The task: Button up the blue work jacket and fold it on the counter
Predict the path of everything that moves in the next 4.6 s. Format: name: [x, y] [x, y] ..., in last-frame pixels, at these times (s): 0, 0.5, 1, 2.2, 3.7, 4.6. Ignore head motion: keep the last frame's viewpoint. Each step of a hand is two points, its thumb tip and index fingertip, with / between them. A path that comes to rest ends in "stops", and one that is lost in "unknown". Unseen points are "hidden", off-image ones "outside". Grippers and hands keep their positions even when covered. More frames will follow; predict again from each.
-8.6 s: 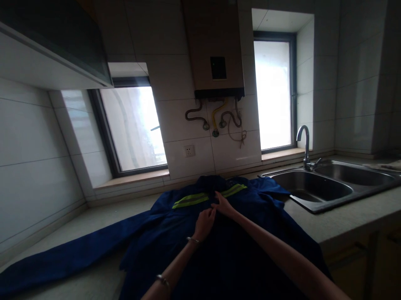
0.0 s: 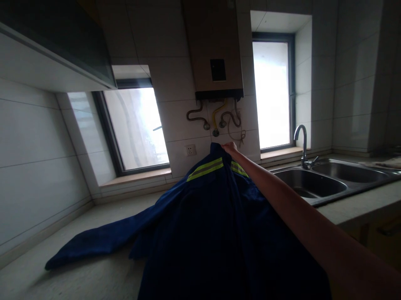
blue work jacket with reflective stripes: [222, 227] [226, 237] [223, 240] [226, 240] [226, 242] [217, 234]
left hand: [228, 274]/[225, 285] [233, 247]/[229, 267] [231, 245]/[225, 266] [232, 251]/[235, 265] [234, 256]/[243, 249] [203, 280]/[200, 283]
right hand: [222, 146]/[224, 151] [218, 215]/[216, 211] [248, 263]/[236, 255] [249, 265]/[240, 259] [260, 267]/[247, 265] [215, 189]/[218, 176]

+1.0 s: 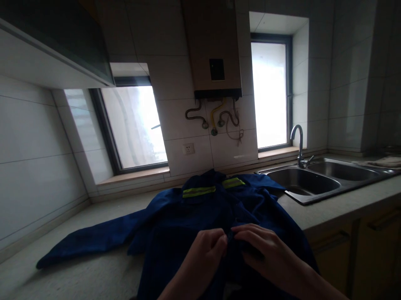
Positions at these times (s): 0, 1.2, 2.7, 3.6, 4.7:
left hand: [227, 236]/[222, 256] [229, 242]/[231, 254] [231, 247]/[239, 241] [200, 270]/[198, 274] [188, 217]/[190, 216]
right hand: [244, 253]/[232, 245] [245, 254]/[236, 249] [255, 256]/[243, 254] [213, 186]/[216, 174] [220, 193]/[221, 194]

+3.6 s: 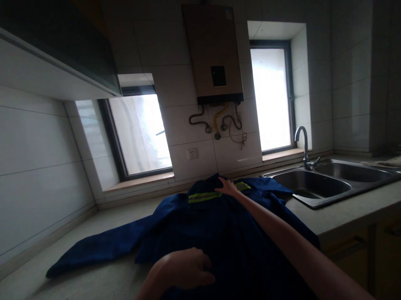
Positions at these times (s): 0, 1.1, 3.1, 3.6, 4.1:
blue work jacket with reflective stripes: [222, 235] [227, 241] hidden hidden [197, 224]
left hand: [211, 278]/[208, 283] [195, 223]/[197, 221] unknown
right hand: [219, 191]/[221, 178] [226, 198]/[227, 199] unknown

